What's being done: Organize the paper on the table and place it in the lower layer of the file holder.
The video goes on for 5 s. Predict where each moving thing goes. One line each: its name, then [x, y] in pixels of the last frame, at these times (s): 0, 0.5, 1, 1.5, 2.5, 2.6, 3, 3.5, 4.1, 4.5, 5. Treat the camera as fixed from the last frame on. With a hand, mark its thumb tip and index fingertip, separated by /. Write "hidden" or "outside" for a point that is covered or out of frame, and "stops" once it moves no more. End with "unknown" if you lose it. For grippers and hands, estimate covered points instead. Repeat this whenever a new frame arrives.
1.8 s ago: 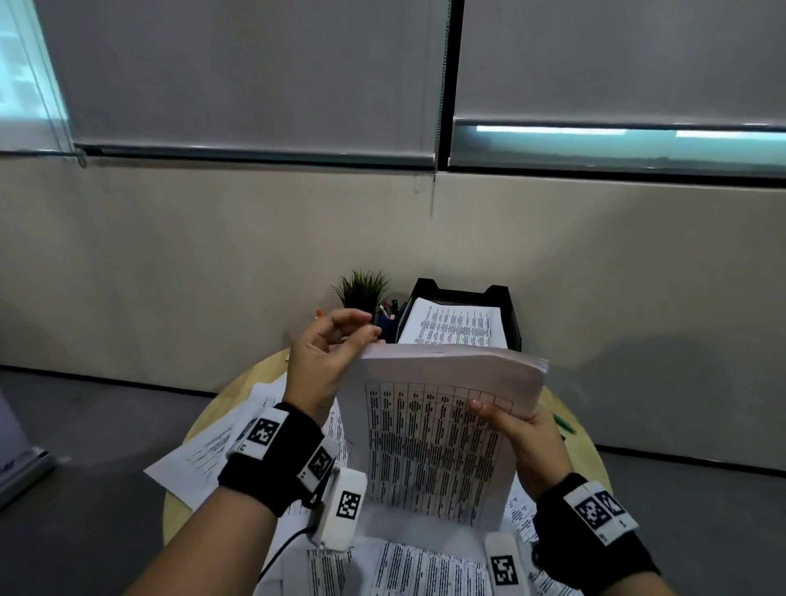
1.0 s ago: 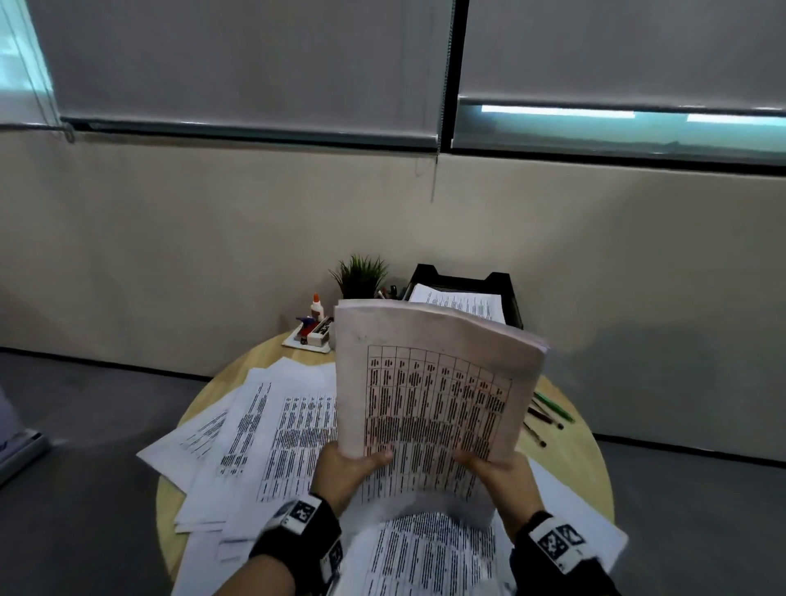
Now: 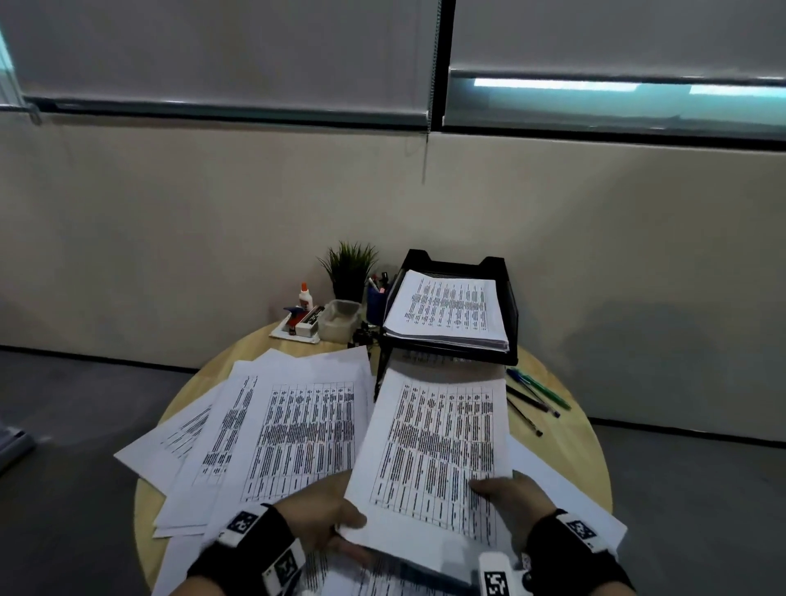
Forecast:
stack of printed paper: [436, 455] [441, 384] [442, 373] stops
stack of printed paper: [387, 582] [387, 582] [387, 582] [387, 582] [387, 582] [387, 582] outside outside [454, 523] [440, 525] [414, 560]
left hand: [361, 527]/[388, 488] [389, 425]/[398, 403] [396, 382]/[392, 380] [381, 404]/[370, 403] outside/[333, 535] outside/[332, 539] outside/[343, 550] [325, 527]/[306, 501] [258, 509]/[232, 502] [293, 564]/[275, 562] [310, 567]/[287, 580]
right hand: [472, 483]/[483, 488] [483, 445]/[476, 435] [481, 397]/[481, 394] [489, 432]/[500, 441] [521, 574]/[557, 590] [526, 567]/[560, 586] [508, 563]/[525, 569] [518, 571]/[531, 569] [540, 534]/[530, 546] [538, 518]/[520, 507] [527, 540]/[497, 542]

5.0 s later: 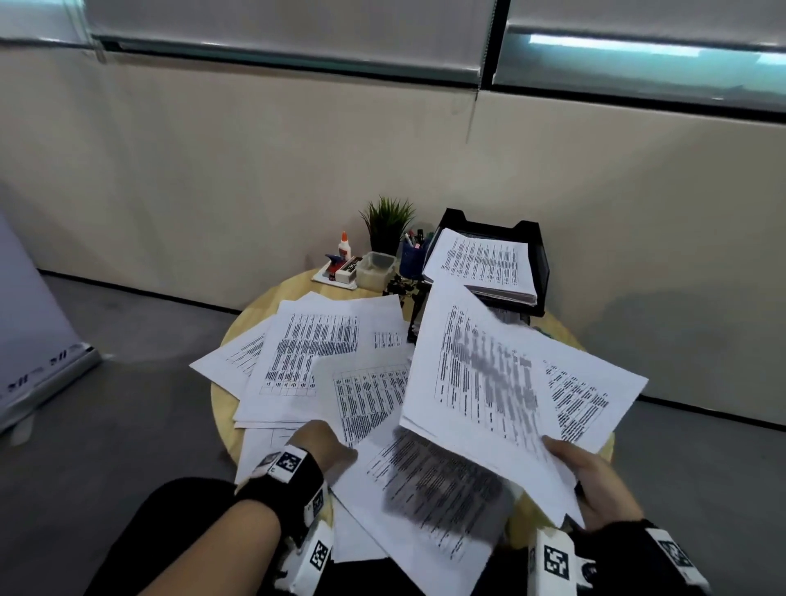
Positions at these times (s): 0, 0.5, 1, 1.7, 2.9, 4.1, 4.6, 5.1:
stack of printed paper: [485, 381] [459, 456] [447, 455] [421, 457] [452, 318] [469, 367] [471, 382] [456, 438]
left hand: [356, 455]/[338, 462] [349, 456]/[331, 457] [351, 433]/[336, 443] [377, 442]/[368, 431] [411, 341]/[403, 311] [435, 360]/[417, 349] [411, 399]/[408, 379] [348, 438]/[331, 400]
right hand: [540, 444]/[515, 447] [519, 502]/[529, 491] [515, 504]/[528, 480] [508, 481]/[503, 460] [512, 367]/[517, 370] [503, 374]/[508, 357] [507, 423]/[504, 412] [486, 469]/[492, 459]

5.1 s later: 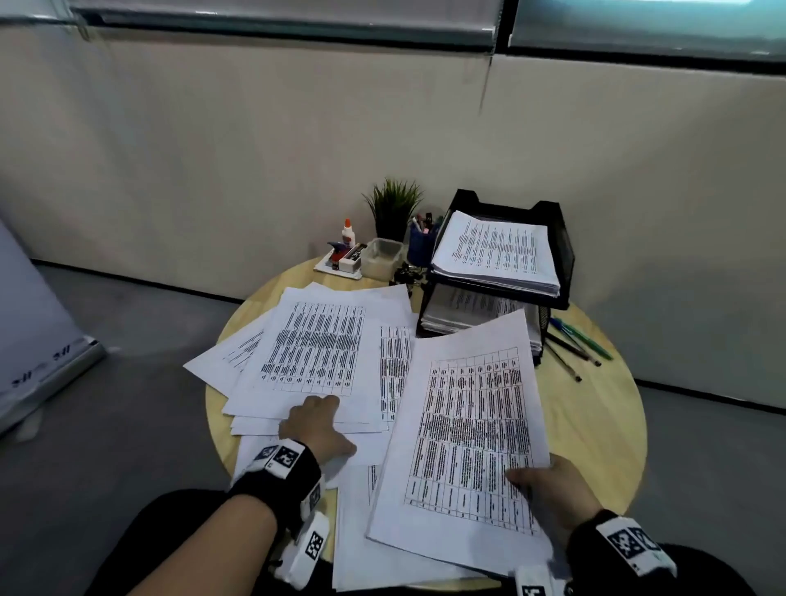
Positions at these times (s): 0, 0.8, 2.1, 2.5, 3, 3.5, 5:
stack of printed paper: [469, 436] [462, 440] [456, 450] [463, 392] [482, 360] [501, 347] [477, 342]
left hand: [352, 446]/[334, 403] [367, 393]/[368, 379] [398, 443]/[385, 456] [386, 419]/[385, 400] [416, 373]/[399, 354] [410, 382]/[400, 357] [408, 386]/[425, 365]
right hand: [504, 481]/[510, 470] [519, 469]/[512, 440] [505, 492]/[491, 462] [515, 454]/[505, 417] [507, 403]/[514, 392] [508, 409]/[512, 404] [528, 423]/[513, 405]

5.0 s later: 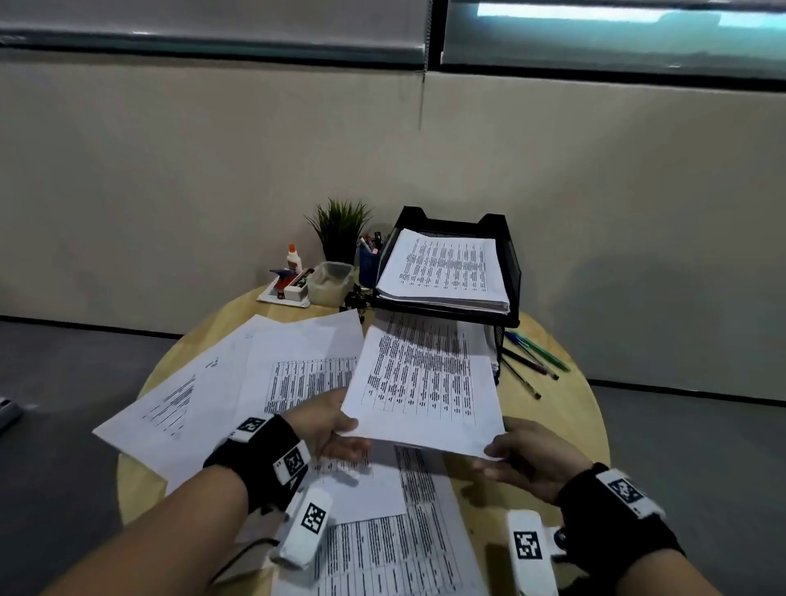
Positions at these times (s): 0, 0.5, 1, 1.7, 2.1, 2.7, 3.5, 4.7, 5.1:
stack of printed paper: [424, 375] [438, 330] [435, 334] [428, 345] stops
bunch of printed sheets: [381, 528] [381, 528] [381, 528] [381, 528] [381, 528] [381, 528] [381, 490] [439, 439] [390, 496]
left hand: [357, 428]/[375, 401] [374, 342]/[381, 333] [377, 339]/[369, 343] [331, 515]/[319, 478] [276, 500]/[269, 493] [264, 504]/[226, 485] [258, 536]/[236, 535] [280, 536]/[274, 506] [282, 521]/[278, 508]
right hand: [488, 455]/[471, 437] [486, 363]/[482, 356] [480, 362]/[488, 373] [468, 520]/[474, 512] [428, 549]/[464, 501] [404, 582]/[467, 498] [483, 530]/[464, 508] [512, 505]/[499, 487] [446, 537]/[452, 518]

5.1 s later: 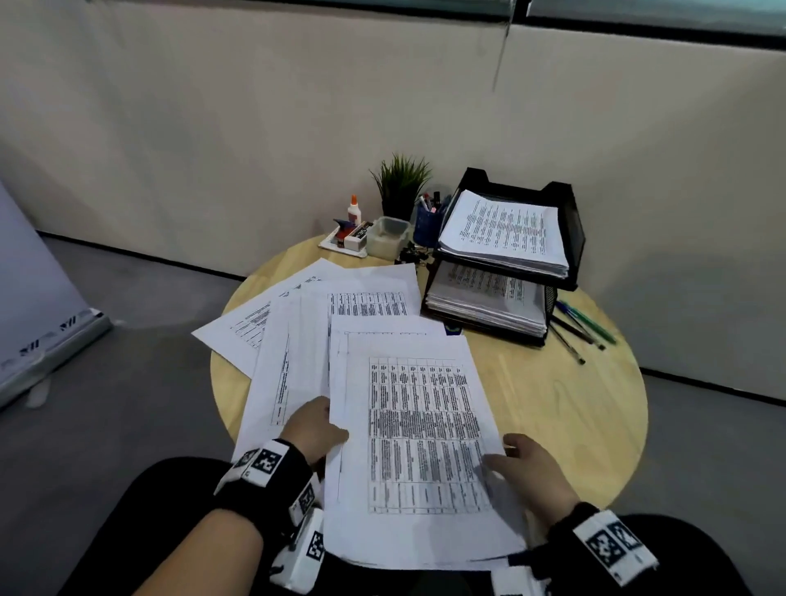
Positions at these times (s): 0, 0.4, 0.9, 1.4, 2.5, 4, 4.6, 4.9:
bunch of printed sheets: [424, 436] [412, 437] [443, 445] [512, 415] [465, 423] [481, 425] [450, 454] [452, 435]
left hand: [343, 428]/[340, 418] [352, 417]/[347, 411] [340, 413]/[315, 398] [331, 420]/[308, 399] [330, 406]/[322, 403] [336, 472]/[329, 459] [395, 452]/[380, 439] [394, 441]/[391, 431]
right hand: [486, 460]/[492, 448] [456, 450]/[459, 455] [497, 472]/[489, 460] [581, 429]/[568, 410] [524, 457]/[511, 438] [549, 458]/[540, 442] [515, 495]/[528, 494] [522, 449]/[559, 441]

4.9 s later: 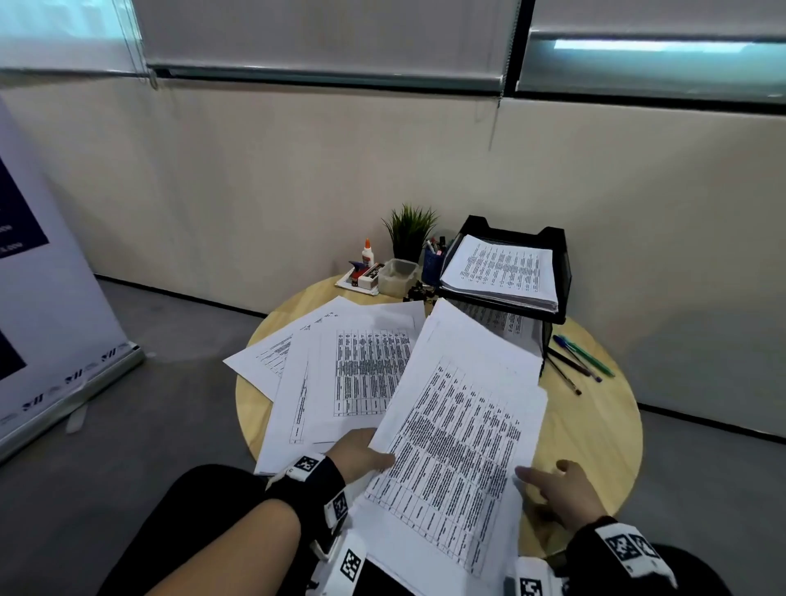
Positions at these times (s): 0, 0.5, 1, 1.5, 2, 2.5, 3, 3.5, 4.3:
bunch of printed sheets: [451, 457] [503, 316] [496, 367] [505, 365] [503, 371] [488, 406] [479, 412] [445, 428] [426, 421]
left hand: [395, 458]/[394, 449] [442, 344]/[427, 331] [458, 348]/[436, 332] [461, 344]/[450, 327] [454, 405]/[438, 395] [350, 395]/[314, 392] [331, 404]/[319, 399] [339, 449]/[329, 440] [370, 441]/[377, 420]
right hand: [514, 469]/[552, 466] [527, 349]/[534, 331] [526, 365]/[534, 350] [534, 368]/[541, 355] [524, 417]/[522, 411] [514, 439]/[516, 444] [497, 441]/[508, 448] [486, 455]/[482, 445] [465, 443]/[468, 416]

